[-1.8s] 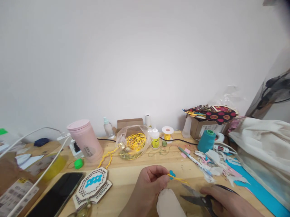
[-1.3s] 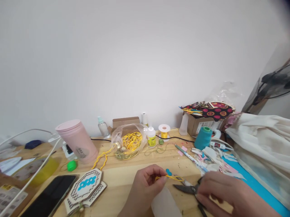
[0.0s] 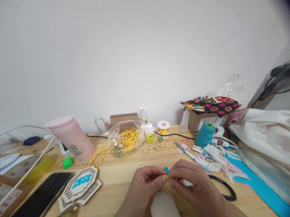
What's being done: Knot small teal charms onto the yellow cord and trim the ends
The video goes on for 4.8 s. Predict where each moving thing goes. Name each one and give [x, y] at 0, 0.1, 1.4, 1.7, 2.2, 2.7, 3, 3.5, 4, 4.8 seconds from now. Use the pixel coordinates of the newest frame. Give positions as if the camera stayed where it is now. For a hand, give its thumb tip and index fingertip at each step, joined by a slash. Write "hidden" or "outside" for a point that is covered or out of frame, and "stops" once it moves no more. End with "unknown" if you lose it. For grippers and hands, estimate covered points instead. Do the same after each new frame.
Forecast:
yellow cord with white fabric pendant: [164, 195] [164, 195] [163, 201] [162, 200] [165, 203] [165, 208] [166, 209] [166, 209] [165, 205] [166, 212]
left hand: [167, 177]/[166, 175] [167, 177]/[166, 177] [163, 181]/[165, 186] [166, 181]/[168, 181] [170, 187]/[170, 186] [170, 198]/[172, 195] [171, 200]/[174, 197] [173, 198]/[175, 193] [169, 189]/[168, 188] [171, 205]/[170, 206]
right hand: [172, 177]/[168, 183] [172, 177]/[168, 183] [171, 179]/[171, 184] [171, 173]/[170, 178] [168, 180]/[166, 184] [169, 186]/[174, 192] [177, 191]/[172, 194] [173, 186]/[171, 191] [170, 180]/[169, 185] [175, 189]/[178, 198]

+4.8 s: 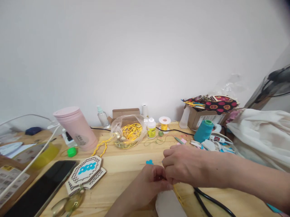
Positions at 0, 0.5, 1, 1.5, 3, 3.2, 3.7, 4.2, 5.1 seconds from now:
yellow cord with white fabric pendant: [168, 193] [168, 192] [167, 189] [165, 187] [164, 186] [163, 182] [165, 180] [161, 182] [159, 185]
left hand: [172, 187]/[171, 188] [173, 185]/[177, 180] [171, 171]/[170, 172] [168, 169]/[168, 171] [164, 167]/[164, 169] [163, 162]/[163, 166] [169, 165]/[166, 165] [170, 165]/[171, 164] [169, 166]/[171, 165]
right hand: [175, 175]/[179, 182] [179, 180]/[176, 179] [175, 172]/[172, 172] [172, 168]/[171, 170] [168, 159]/[166, 165] [168, 163]/[164, 169] [173, 162]/[170, 168] [175, 162]/[173, 168] [176, 163]/[175, 169]

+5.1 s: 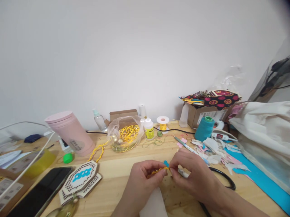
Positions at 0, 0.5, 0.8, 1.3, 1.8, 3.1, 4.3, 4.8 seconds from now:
yellow cord with white fabric pendant: [155, 191] [156, 193] [156, 192] [157, 194] [160, 195] [159, 191] [160, 202] [154, 202]
left hand: [166, 170]/[169, 168] [167, 173]/[170, 172] [165, 171]/[167, 170] [167, 172]/[170, 171] [167, 174]/[170, 174] [168, 170]/[168, 170] [167, 181]/[168, 186] [167, 180]/[164, 182]
right hand: [174, 166]/[172, 173] [174, 168]/[173, 176] [174, 168]/[171, 172] [173, 165]/[172, 176] [176, 168]/[176, 179] [177, 170]/[175, 176] [171, 172]/[166, 181] [171, 176]/[173, 183]

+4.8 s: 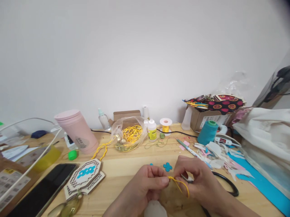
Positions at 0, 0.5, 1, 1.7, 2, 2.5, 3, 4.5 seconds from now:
yellow cord with white fabric pendant: [158, 202] [159, 197] [162, 197] [163, 192] [160, 195] [161, 195] [161, 193] [156, 203]
left hand: [171, 181]/[168, 183] [175, 178]/[168, 178] [173, 178]/[171, 179] [170, 172]/[169, 172] [171, 169]/[172, 178] [170, 167]/[171, 177] [168, 166]/[169, 175] [169, 167]/[176, 177]
right hand: [175, 178]/[176, 185] [173, 176]/[176, 185] [178, 175]/[176, 184] [175, 163]/[173, 178] [175, 169]/[171, 173] [174, 163]/[171, 175] [171, 164]/[168, 172] [173, 157]/[173, 166]

